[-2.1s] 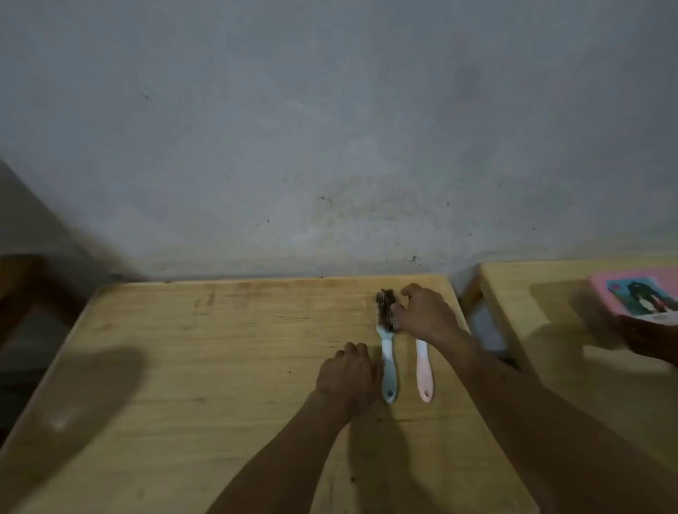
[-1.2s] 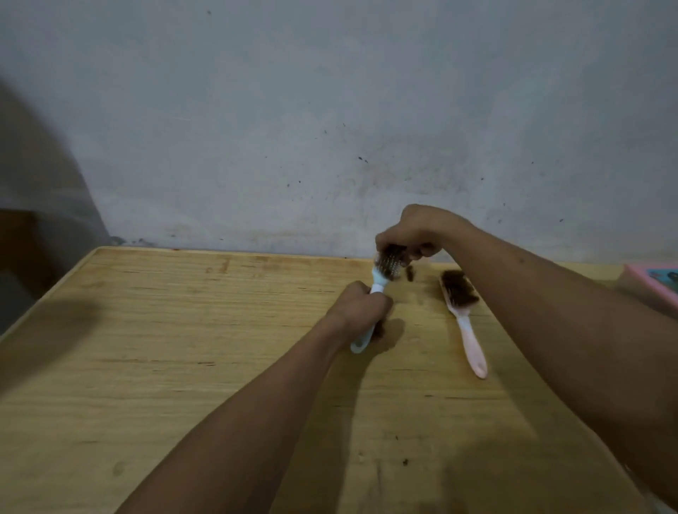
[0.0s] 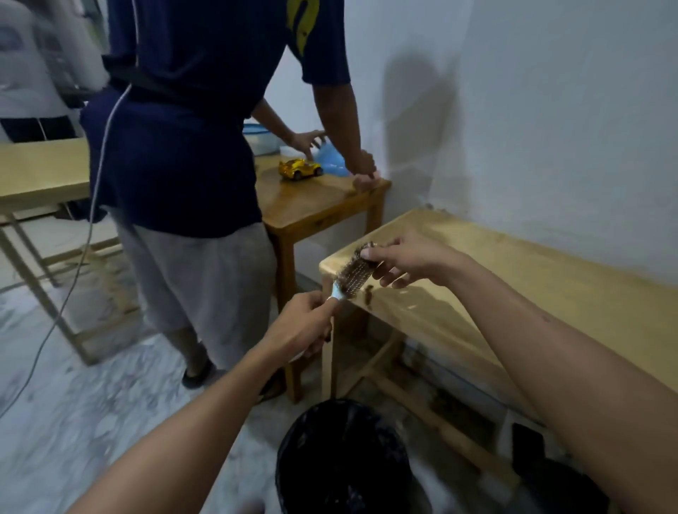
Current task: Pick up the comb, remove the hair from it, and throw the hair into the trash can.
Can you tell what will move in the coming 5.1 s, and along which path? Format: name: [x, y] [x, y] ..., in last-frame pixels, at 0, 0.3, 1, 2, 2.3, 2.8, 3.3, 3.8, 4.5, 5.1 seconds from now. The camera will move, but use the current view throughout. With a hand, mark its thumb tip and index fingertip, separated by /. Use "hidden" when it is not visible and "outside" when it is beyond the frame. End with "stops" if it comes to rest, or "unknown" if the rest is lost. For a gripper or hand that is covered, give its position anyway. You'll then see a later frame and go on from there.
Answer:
light blue hairbrush: [337, 291] [307, 371] [305, 393] [301, 405] [305, 403] [296, 394] [312, 398] [312, 395] [305, 398] [299, 391]
clump of brown hair: [356, 271] [326, 339] [319, 370] [321, 389] [327, 389] [324, 400] [332, 387] [335, 392] [342, 398] [348, 402]
left hand: [340, 301]/[339, 317] [309, 382]/[304, 398] [305, 419]/[309, 418] [296, 429]/[297, 429] [297, 426]/[300, 425] [289, 418]/[292, 415] [304, 422]/[307, 416] [304, 421]/[307, 412] [298, 424]/[300, 409] [293, 421]/[294, 413]
right hand: [364, 253]/[371, 266] [331, 323]/[339, 330] [379, 390]/[377, 396] [348, 398]/[349, 405] [351, 408]/[349, 409] [352, 410]/[352, 416] [330, 406]/[328, 404] [350, 434]/[349, 429] [352, 424]/[351, 422] [350, 400]/[353, 401]

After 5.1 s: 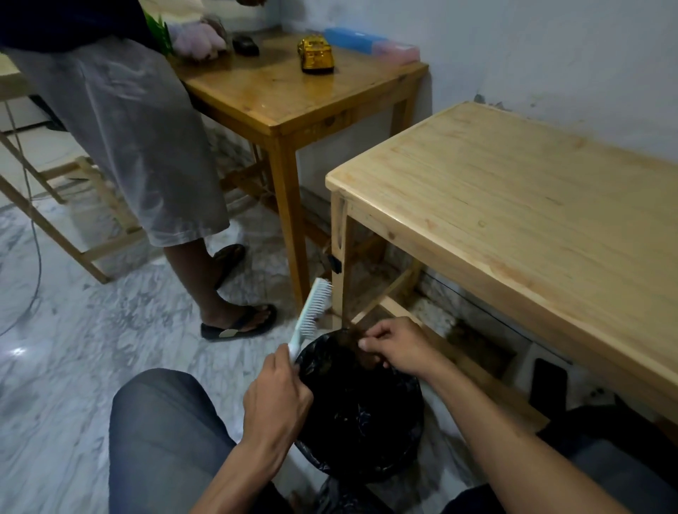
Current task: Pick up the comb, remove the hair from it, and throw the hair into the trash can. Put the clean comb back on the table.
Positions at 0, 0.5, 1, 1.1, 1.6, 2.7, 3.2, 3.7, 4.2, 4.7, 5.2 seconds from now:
light blue hairbrush: [300, 333] [309, 337] [291, 331] [292, 331] [313, 334] [301, 336] [307, 342] [305, 279] [482, 115] [585, 141] [582, 147]
clump of brown hair: [358, 343] [363, 342] [349, 367] [349, 367] [332, 362] hidden hidden hidden hidden hidden hidden
left hand: [292, 366]/[294, 356] [300, 369]/[302, 359] [285, 360]/[284, 354] [285, 359]/[284, 351] [301, 368]/[305, 345] [294, 361]/[293, 362] [310, 352]/[306, 362] [302, 318]/[300, 302] [464, 177]/[451, 153] [569, 176]/[551, 172] [565, 170]/[547, 166]
right hand: [360, 341]/[363, 343] [376, 322]/[390, 286] [364, 349]/[361, 355] [367, 356]/[362, 357] [341, 338]/[341, 345] [356, 371]/[350, 343] [343, 300]/[350, 299] [336, 227]/[333, 225] [511, 62]/[524, 61] [587, 122]/[591, 141] [588, 133]/[588, 148]

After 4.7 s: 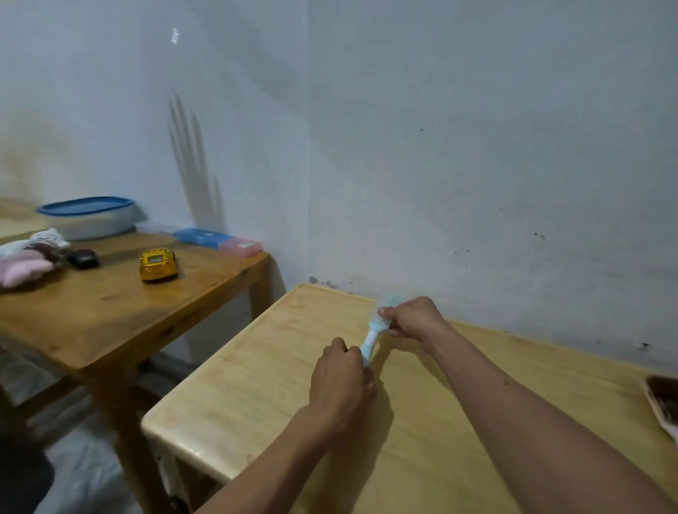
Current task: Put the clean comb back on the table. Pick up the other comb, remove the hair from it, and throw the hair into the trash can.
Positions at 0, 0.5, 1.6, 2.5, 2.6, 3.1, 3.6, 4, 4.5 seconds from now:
pink hairbrush: [670, 422] [670, 422] outside [339, 403] [288, 429] outside outside outside outside
clump of brown hair: [665, 396] [665, 396] outside [360, 340] [310, 363] outside outside outside outside
left hand: [369, 368]/[358, 362] [373, 351]/[363, 345] outside [330, 400]/[349, 433] [283, 430]/[303, 461] outside outside outside outside
right hand: [376, 311]/[386, 320] [386, 310]/[391, 319] [655, 406]/outside [366, 369]/[372, 374] [327, 393]/[333, 399] outside outside outside outside

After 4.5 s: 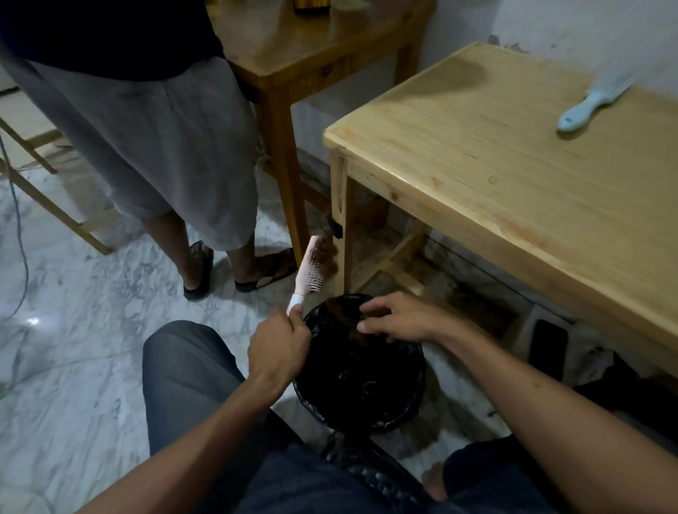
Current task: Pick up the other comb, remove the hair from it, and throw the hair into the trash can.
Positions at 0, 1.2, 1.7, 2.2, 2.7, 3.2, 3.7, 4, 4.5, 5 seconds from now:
pink hairbrush: [300, 291] [294, 293] [320, 295] [307, 296] [302, 293] [305, 293] [294, 288] [308, 296] [296, 296] [310, 296]
clump of brown hair: [325, 258] [323, 259] [352, 263] [338, 258] [333, 257] [335, 261] [321, 248] [338, 257] [335, 273] [357, 275]
left hand: [295, 303]/[290, 325] [289, 302]/[282, 321] [311, 309]/[303, 323] [301, 309]/[294, 328] [295, 307]/[288, 327] [299, 308]/[293, 329] [288, 302]/[285, 325] [300, 311]/[293, 329] [288, 310]/[282, 329] [299, 312]/[291, 329]
right hand: [357, 324]/[356, 308] [366, 306]/[362, 306] [348, 285]/[347, 292] [356, 340]/[359, 329] [360, 298]/[357, 306] [354, 320]/[368, 280] [361, 318]/[359, 324] [354, 297]/[360, 279] [366, 311]/[365, 318] [363, 286]/[360, 294]

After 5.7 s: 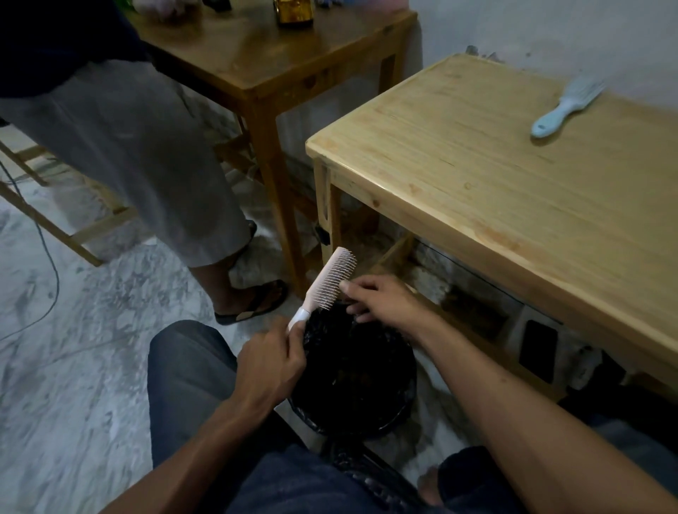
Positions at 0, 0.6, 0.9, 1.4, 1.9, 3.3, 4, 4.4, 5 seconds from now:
pink hairbrush: [308, 305] [305, 305] [292, 310] [304, 305] [300, 306] [280, 318] [250, 306] [291, 301] [248, 276]
clump of brown hair: [341, 305] [339, 328] hidden hidden hidden hidden hidden hidden hidden
left hand: [298, 320]/[292, 333] [294, 318]/[289, 337] [282, 319]/[275, 324] [292, 320]/[277, 333] [282, 321]/[266, 333] [276, 324]/[267, 342] [244, 320]/[227, 335] [281, 322]/[261, 330] [248, 292]/[237, 311]
right hand: [341, 282]/[340, 289] [337, 304]/[332, 305] [353, 296]/[346, 297] [334, 315]/[362, 264] [351, 298]/[347, 306] [358, 288]/[353, 298] [397, 279]/[395, 303] [342, 282]/[355, 265] [332, 252]/[331, 271]

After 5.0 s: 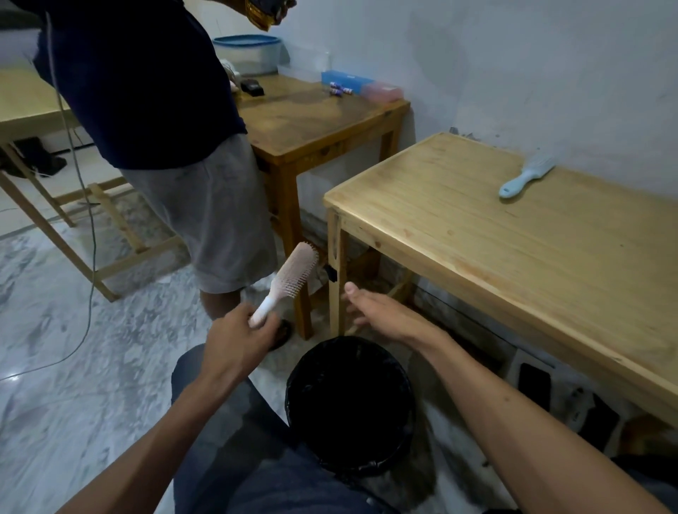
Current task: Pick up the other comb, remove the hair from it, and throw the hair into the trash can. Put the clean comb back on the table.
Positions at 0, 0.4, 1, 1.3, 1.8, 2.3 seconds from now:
pink hairbrush: [273, 298] [335, 239] [516, 171] [559, 179] stops
left hand: [273, 311]/[262, 327] [337, 258]/[338, 261] [502, 200]/[493, 198] [545, 200]/[537, 196] [553, 192]/[559, 177] [564, 185]/[563, 172]
right hand: [343, 280]/[340, 299] [364, 200]/[370, 203] [548, 147]/[544, 151] [585, 161]/[583, 165] [581, 172]/[580, 177] [590, 168]/[581, 180]

